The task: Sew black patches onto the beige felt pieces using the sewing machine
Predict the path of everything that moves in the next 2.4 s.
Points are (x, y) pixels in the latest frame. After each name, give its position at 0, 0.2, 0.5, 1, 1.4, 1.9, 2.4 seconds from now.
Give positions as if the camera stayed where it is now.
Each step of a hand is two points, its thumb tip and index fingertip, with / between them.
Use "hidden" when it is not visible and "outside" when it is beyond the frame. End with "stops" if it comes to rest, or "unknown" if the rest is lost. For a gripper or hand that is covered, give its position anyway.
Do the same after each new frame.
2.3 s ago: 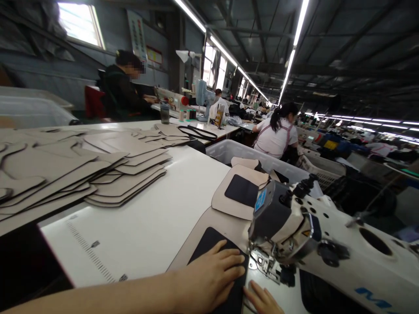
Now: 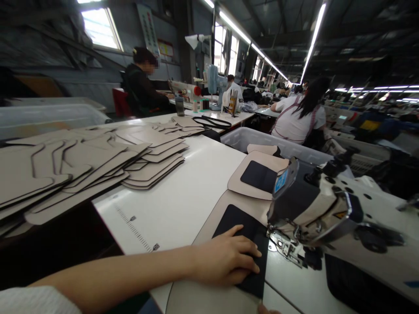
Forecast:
beige felt piece with black patch: (226, 257) (225, 257) (227, 249) (233, 235) (241, 226) (241, 217) (247, 211)
left hand: (247, 279)/(260, 275) (250, 304)/(263, 279) (252, 288)/(265, 272) (257, 259)/(262, 251) (261, 240)/(265, 235) (260, 267)/(272, 257) (258, 244)/(269, 250)

